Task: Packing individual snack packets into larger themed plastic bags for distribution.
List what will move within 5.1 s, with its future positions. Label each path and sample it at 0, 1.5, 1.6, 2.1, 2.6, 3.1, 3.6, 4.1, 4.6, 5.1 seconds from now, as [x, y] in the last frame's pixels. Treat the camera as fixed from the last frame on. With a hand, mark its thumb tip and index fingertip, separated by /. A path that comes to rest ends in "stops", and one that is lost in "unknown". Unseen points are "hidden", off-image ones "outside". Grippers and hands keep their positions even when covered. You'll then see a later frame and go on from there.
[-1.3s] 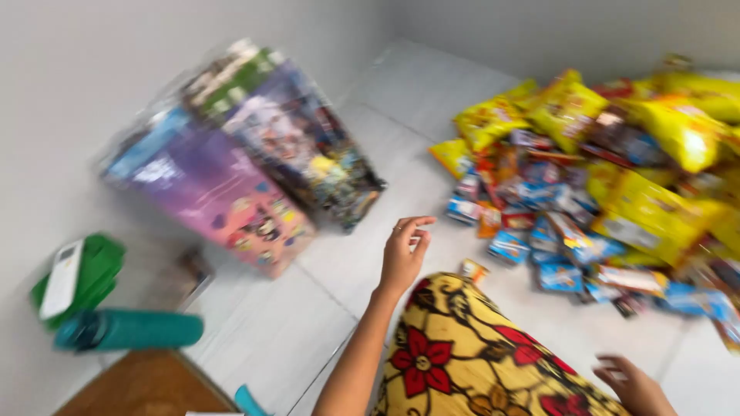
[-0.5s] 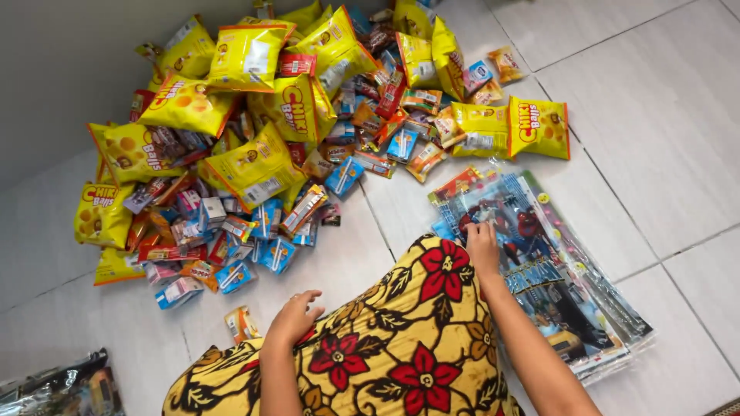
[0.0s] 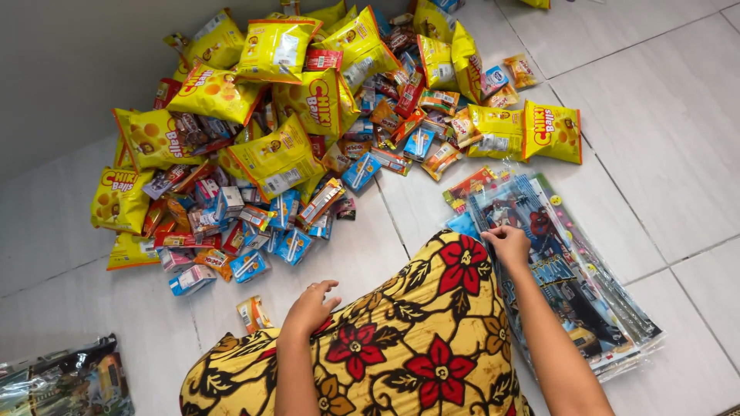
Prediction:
Spider-Man plastic bag: [546, 268] [311, 297] [310, 298] [338, 288] [309, 286] [217, 213] [275, 204] [271, 223] [280, 208] [280, 205]
left hand: [339, 300]/[336, 285] [305, 272]/[317, 237] [315, 258]/[312, 230] [333, 288]/[353, 265] [313, 280]/[331, 254] [266, 259]/[244, 223] [283, 261]/[288, 255] [295, 259]/[298, 256] [302, 278]/[309, 262] [303, 277]/[312, 262]
right hand: [483, 233]/[488, 233] [339, 319]/[336, 319] [337, 322]/[335, 320] [333, 322]/[337, 327] [344, 317]/[338, 321] [361, 231]/[341, 234] [363, 228]/[361, 231] [358, 243]/[360, 243] [378, 198]/[364, 173] [376, 187]/[367, 170]

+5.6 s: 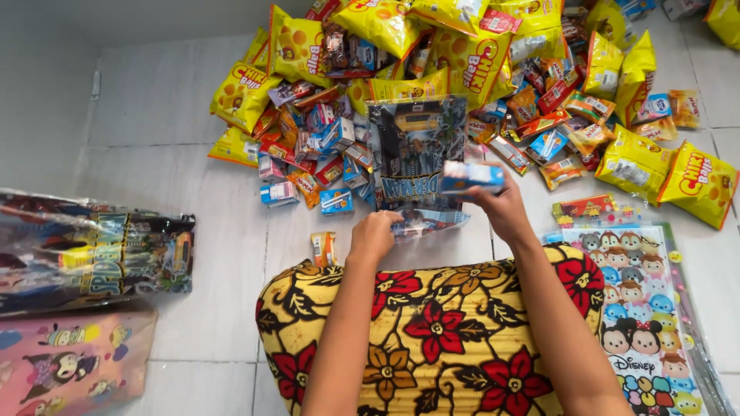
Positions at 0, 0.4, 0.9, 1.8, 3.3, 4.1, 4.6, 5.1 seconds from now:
Spider-Man plastic bag: [419, 165] [418, 164] [408, 165] [408, 167] stops
small blue drink carton: [472, 177] [426, 221] [429, 218] [445, 221] stops
small orange snack packet: [561, 172] [561, 172] [561, 172] [561, 172] [489, 205] [420, 219] stops
left hand: [388, 233]/[403, 222] [390, 230]/[406, 217] [378, 228]/[398, 218] [379, 233]/[401, 217] [396, 236]/[402, 221] [398, 227]/[407, 215] [362, 191]/[360, 176] [341, 184]/[326, 169]
right hand: [467, 189]/[478, 164] [422, 233]/[426, 212] [437, 230]/[431, 209] [436, 218]/[437, 206] [489, 199]/[495, 192] [427, 223]/[431, 222] [439, 207]/[440, 207] [445, 200]/[444, 201]

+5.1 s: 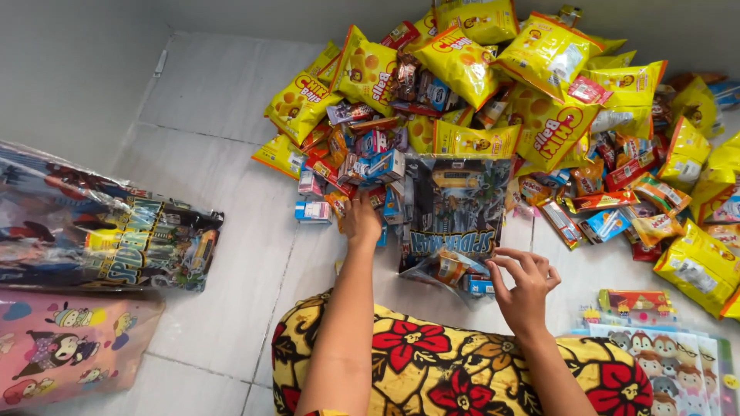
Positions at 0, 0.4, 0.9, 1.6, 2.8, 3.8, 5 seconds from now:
red snack packet: [375, 198] [377, 202] [381, 194] [438, 260] [434, 255] [434, 255] hidden
long brown wafer packet: [376, 124] [376, 124] [376, 124] [376, 124] [376, 124] [377, 125] [440, 270]
left hand: [377, 212]/[366, 193] [374, 212]/[369, 206] [354, 186]/[347, 184] [435, 256]/[437, 257] [368, 182]/[350, 169] [376, 162]/[368, 137] [442, 262]/[449, 265]
right hand: [491, 263]/[489, 263] [492, 264]/[491, 261] [502, 270]/[502, 272] [503, 268]/[502, 270] [497, 266]/[492, 265] [497, 260]/[491, 258] [506, 282]/[504, 276]

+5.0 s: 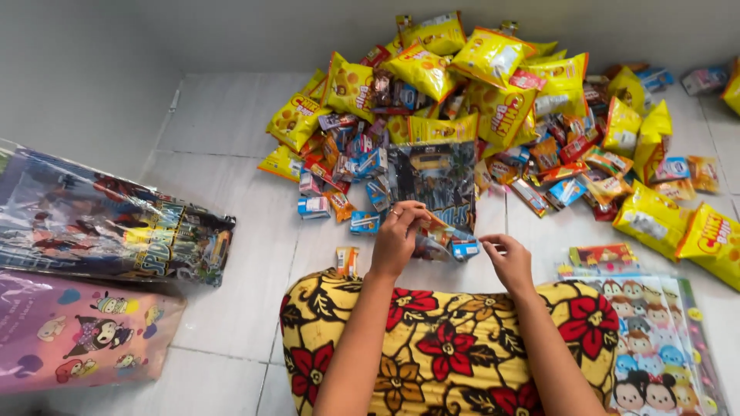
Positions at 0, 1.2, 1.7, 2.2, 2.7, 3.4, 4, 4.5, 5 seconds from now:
Spider-Man plastic bag: [432, 196] [431, 197] [431, 196] [447, 198] [455, 190] [463, 202] [457, 219] [455, 237] [418, 168]
long brown wafer packet: [421, 225] [423, 238] [417, 245] hidden hidden hidden hidden hidden hidden
left hand: [422, 218]/[427, 219] [413, 220]/[428, 222] [406, 241]/[402, 237] [392, 223]/[389, 225] [405, 198]/[400, 204] [394, 165]/[388, 166] [405, 194]/[392, 187] [416, 248]/[411, 238] [397, 214]/[393, 218]
right hand: [484, 242]/[482, 238] [477, 252]/[476, 246] [479, 252]/[475, 245] [486, 235]/[487, 232] [521, 218]/[518, 214] [559, 171]/[565, 171] [543, 201]/[552, 201] [458, 270]/[466, 241] [450, 244]/[454, 227]

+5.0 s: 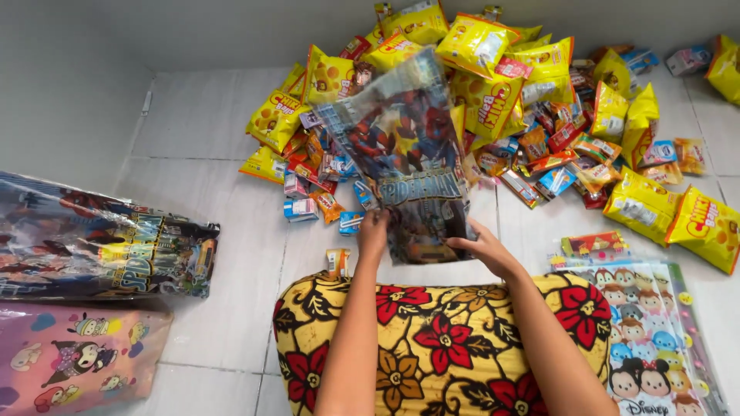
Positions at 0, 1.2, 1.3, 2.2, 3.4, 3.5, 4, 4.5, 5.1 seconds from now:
Spider-Man plastic bag: [407, 162] [432, 154] [433, 149] [430, 151] [416, 148] [430, 132] [417, 129] [469, 145] [428, 155]
left hand: [387, 210]/[384, 214] [417, 215]/[406, 225] [412, 214]/[404, 218] [404, 204]/[401, 202] [416, 207]/[421, 205] [396, 199]/[401, 196] [396, 202]/[398, 194] [410, 211]/[407, 195] [384, 204]/[388, 207]
right hand: [443, 240]/[446, 222] [467, 236]/[467, 217] [467, 235]/[466, 218] [461, 235]/[462, 221] [461, 222]/[469, 202] [473, 215]/[483, 206] [472, 222]/[477, 210] [475, 237]/[476, 221] [457, 251]/[462, 242]

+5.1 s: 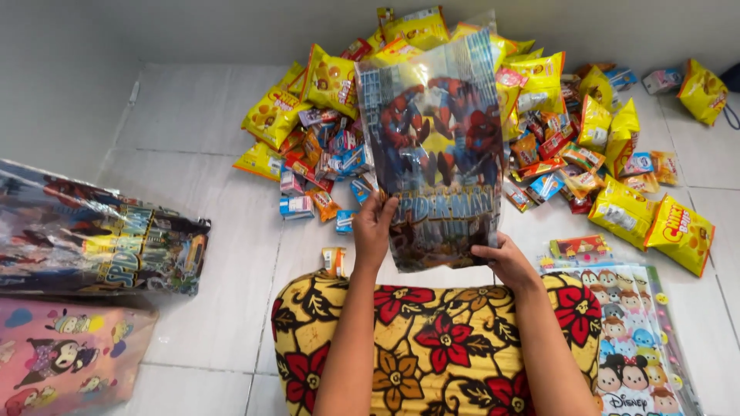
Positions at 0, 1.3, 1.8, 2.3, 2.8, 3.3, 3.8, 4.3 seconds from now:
Spider-Man plastic bag: [435, 156] [454, 158] [450, 158] [449, 167] [449, 154] [454, 152] [443, 166] [446, 169]
left hand: [390, 203]/[393, 206] [436, 238]/[409, 196] [435, 242]/[401, 197] [429, 232]/[396, 201] [431, 222]/[420, 214] [444, 240]/[428, 214] [428, 224]/[413, 209] [411, 248]/[396, 234]
right hand: [463, 250]/[467, 241] [462, 245]/[466, 229] [460, 244]/[467, 224] [459, 250]/[462, 227] [464, 248]/[467, 224] [473, 243]/[470, 226] [459, 247]/[462, 230] [448, 253]/[450, 232]

